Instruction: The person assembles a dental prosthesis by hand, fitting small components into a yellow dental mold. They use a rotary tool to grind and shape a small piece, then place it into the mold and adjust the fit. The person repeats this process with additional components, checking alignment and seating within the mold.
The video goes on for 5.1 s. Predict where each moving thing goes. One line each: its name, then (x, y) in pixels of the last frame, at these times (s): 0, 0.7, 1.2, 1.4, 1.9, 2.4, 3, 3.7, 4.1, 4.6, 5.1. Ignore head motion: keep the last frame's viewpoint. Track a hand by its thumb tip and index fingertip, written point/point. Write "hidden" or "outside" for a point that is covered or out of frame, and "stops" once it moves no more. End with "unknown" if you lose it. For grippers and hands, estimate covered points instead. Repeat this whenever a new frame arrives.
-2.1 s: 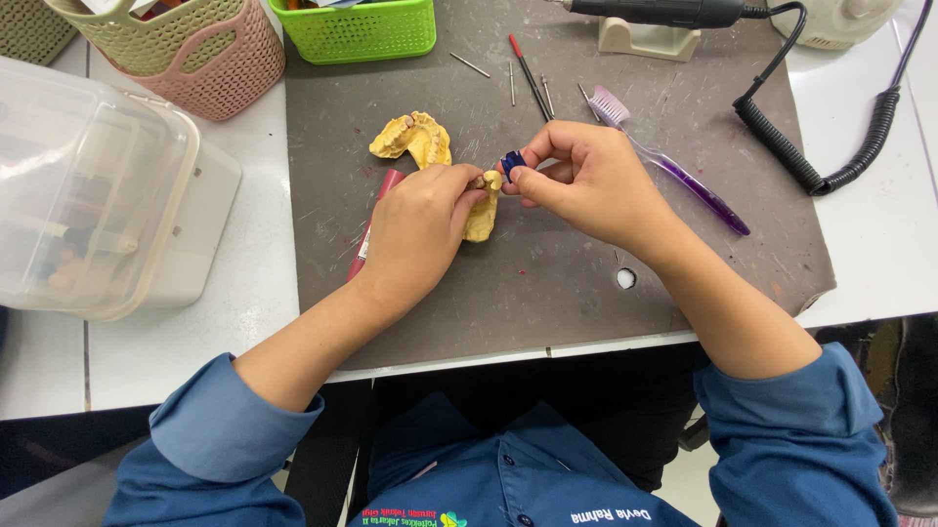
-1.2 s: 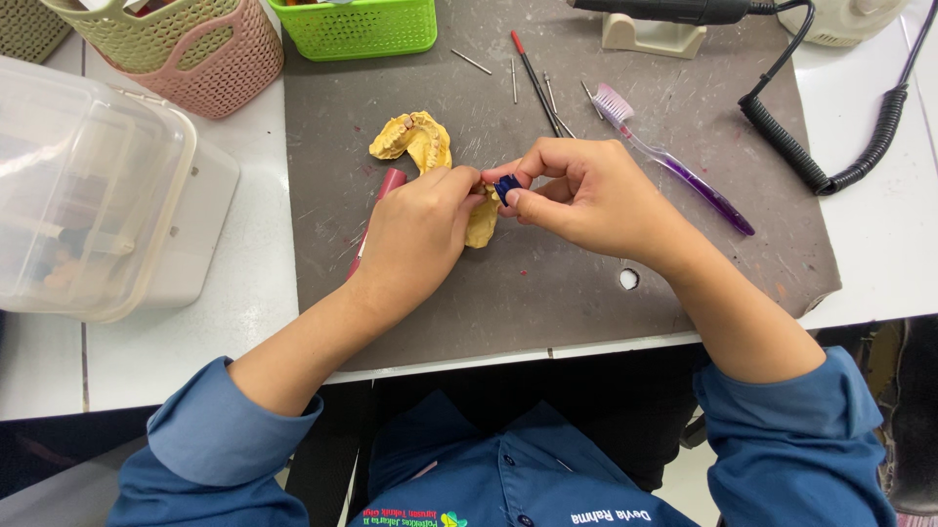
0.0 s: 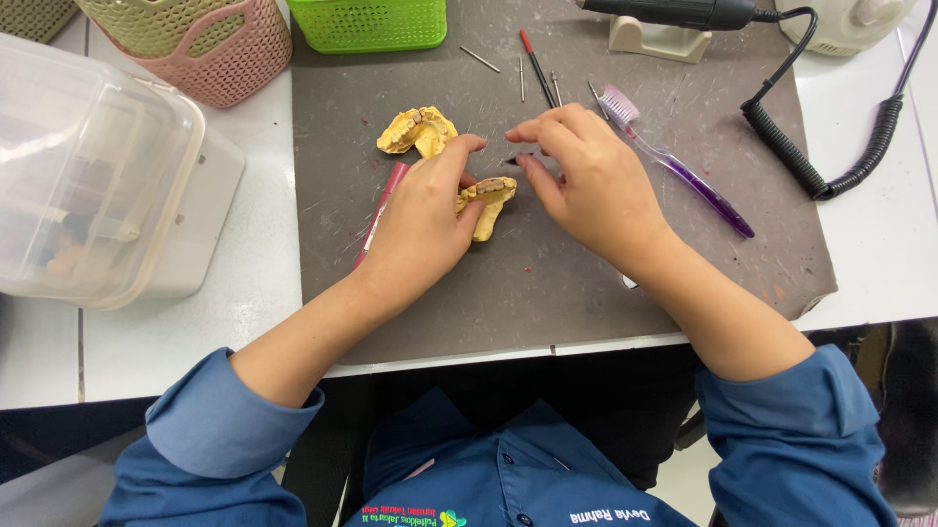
blue and red articulating paper: (514, 161) (496, 155) (496, 155) (496, 155) (498, 160) (498, 158) (499, 153) (503, 163) stops
small tooth-colored dental prosthesis: (492, 186) (474, 187) (473, 188) (478, 184) (495, 182) (492, 183) (486, 187) (481, 187) (489, 181) (494, 176) (496, 173)
left hand: (479, 206)/(482, 146) (479, 203)/(480, 137) (480, 203)/(480, 147) (488, 195)/(489, 151) (491, 190)/(483, 183) (496, 199)/(486, 185) (487, 198)/(484, 189) (480, 202)/(466, 188) (486, 194)/(472, 195) (494, 192)/(476, 184) (491, 188)/(483, 174)
right hand: (525, 163)/(518, 137) (499, 197)/(487, 174) (497, 198)/(483, 175) (497, 194)/(487, 171) (510, 164)/(502, 137) (501, 167)/(497, 147) (505, 164)/(504, 147) (514, 169)/(507, 157) (518, 162)/(504, 153) (515, 168)/(518, 153) (514, 167)/(518, 158)

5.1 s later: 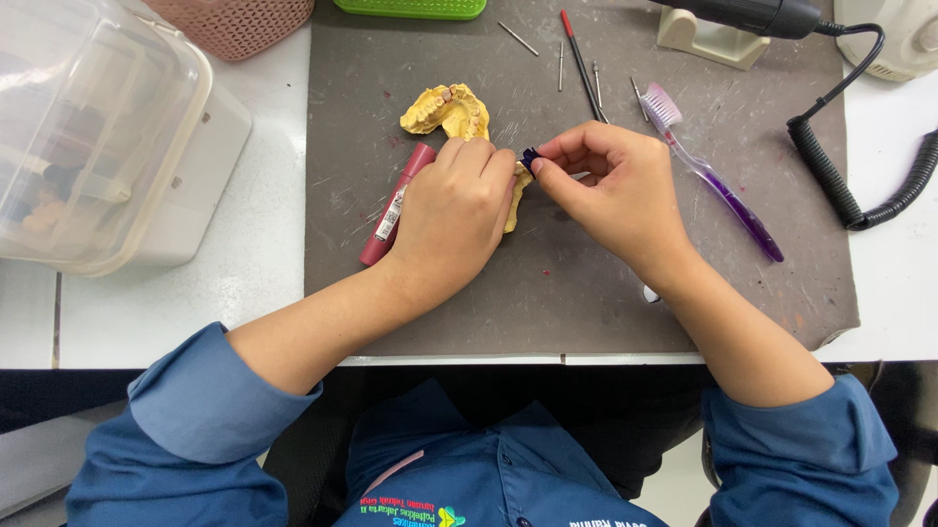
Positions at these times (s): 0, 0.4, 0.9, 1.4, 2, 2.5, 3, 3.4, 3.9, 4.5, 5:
blue and red articulating paper: (529, 158) (527, 157) (540, 148) (537, 150) (544, 141) (522, 161) (544, 134) (523, 155) stops
small tooth-colored dental prosthesis: (519, 168) (511, 159) (501, 146) (506, 164) (505, 161) (506, 171) (497, 138) (509, 167) stops
left hand: (511, 185)/(505, 168) (516, 179)/(513, 154) (498, 155)/(497, 147) (504, 171)/(498, 163) (505, 169)/(499, 160) (510, 179)/(499, 172) (495, 144)/(487, 141) (512, 176)/(500, 170) (507, 179)/(498, 178) (508, 182)/(500, 170) (510, 184)/(496, 183)
right hand: (538, 165)/(544, 155) (536, 164)/(539, 154) (552, 154)/(555, 145) (547, 158)/(551, 151) (551, 148)/(559, 132) (530, 169)/(540, 163) (551, 141)/(558, 128) (532, 165)/(540, 156) (531, 172)/(539, 164) stops

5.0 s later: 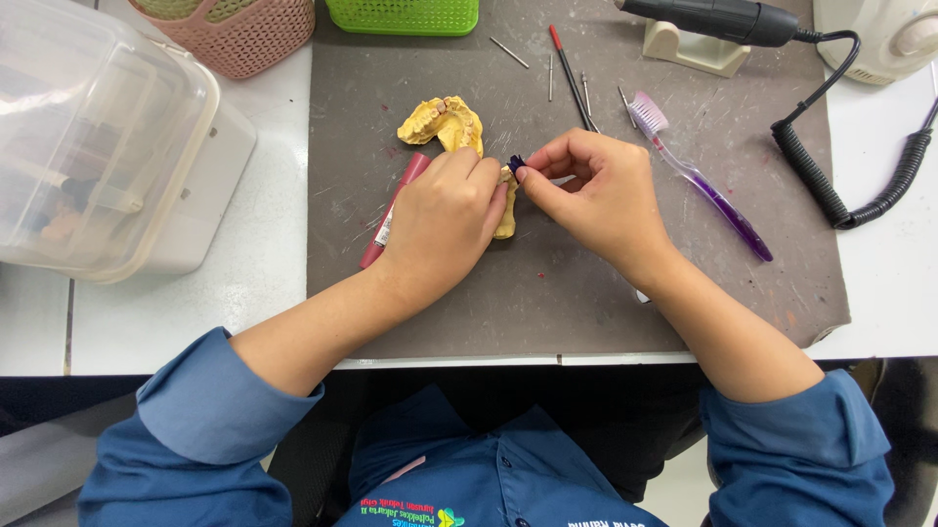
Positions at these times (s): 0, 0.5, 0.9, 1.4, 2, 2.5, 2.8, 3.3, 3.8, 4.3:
blue and red articulating paper: (516, 164) (516, 165) (510, 165) (508, 165) (530, 150) (514, 165) stops

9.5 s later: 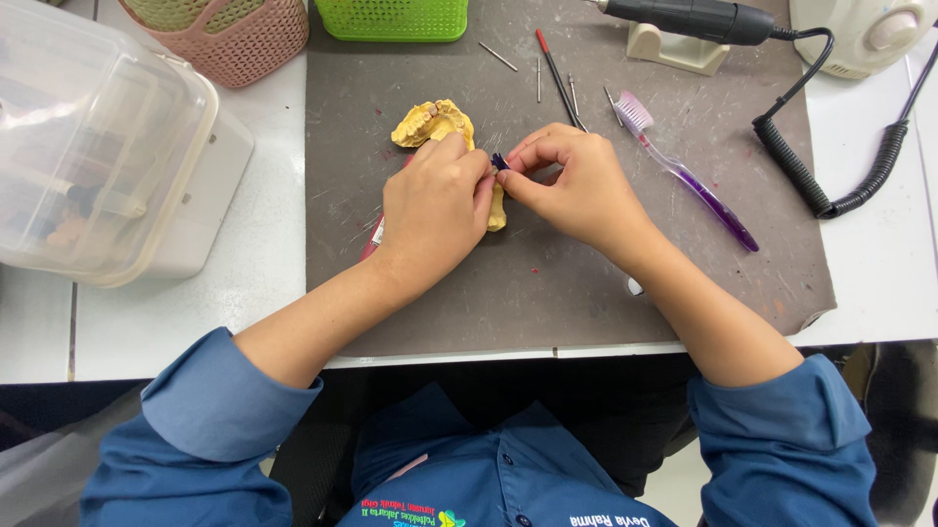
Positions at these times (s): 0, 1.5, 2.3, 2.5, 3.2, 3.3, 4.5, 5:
blue and red articulating paper: (498, 161) (520, 154) (525, 166) stops
small tooth-colored dental prosthesis: hidden (502, 170) (516, 167) (516, 167) (517, 168) (520, 170) (514, 166) (513, 193)
black rotary tool handpiece: (687, 16) (687, 16) (687, 16) (687, 16) (687, 16) (687, 16) outside outside
left hand: (492, 182)/(481, 180) (502, 178)/(493, 175) (512, 177)/(527, 155) (515, 177)/(527, 155) (517, 182)/(526, 159) (518, 186)/(527, 163) (519, 180)/(511, 164) (520, 207)/(509, 191)
right hand: (507, 177)/(512, 171) (538, 177)/(547, 149) (525, 172)/(519, 149) (568, 122)/(578, 127) (753, 21)/(730, 62) (701, 18)/(670, 45) outside outside

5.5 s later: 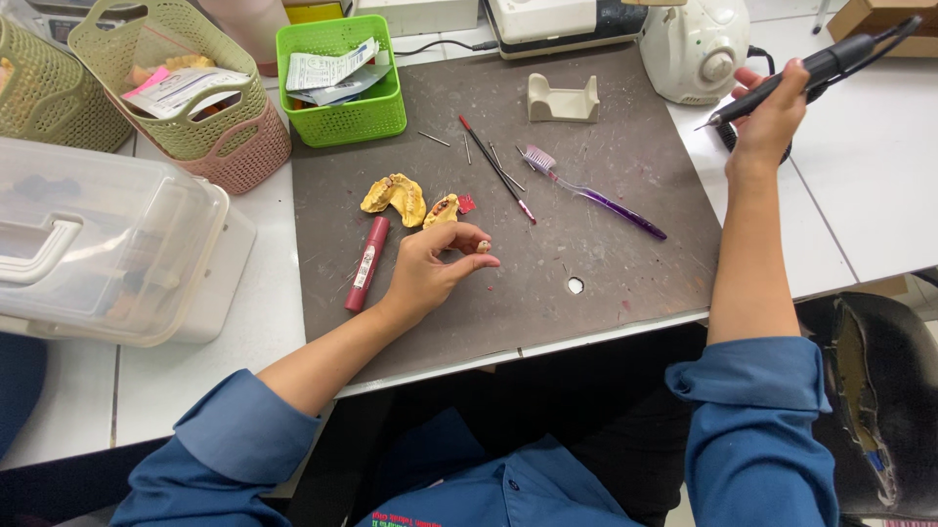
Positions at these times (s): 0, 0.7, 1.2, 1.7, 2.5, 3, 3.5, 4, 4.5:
small tooth-colored dental prosthesis: (484, 246) (511, 295) (518, 303) (519, 304) (518, 305) (510, 307) (498, 287) (508, 277) (518, 304)
black rotary tool handpiece: (791, 82) (643, 349) (599, 374) (603, 375) (602, 376) (610, 373) (613, 365) (614, 360) (601, 374)
left hand: (490, 261)/(482, 242) (517, 308)/(514, 285) (521, 315)/(516, 295) (521, 314)/(516, 294) (519, 317)/(511, 299) (524, 326)/(501, 305) (517, 309)/(515, 284) (505, 286)/(519, 271) (511, 310)/(524, 296)
right hand: (813, 38)/(775, 56) (602, 333)/(603, 298) (539, 323)/(558, 313) (538, 331)/(559, 319) (534, 330)/(557, 319) (546, 335)/(568, 319) (553, 334)/(576, 315) (554, 328)/(578, 310) (536, 337)/(561, 321)

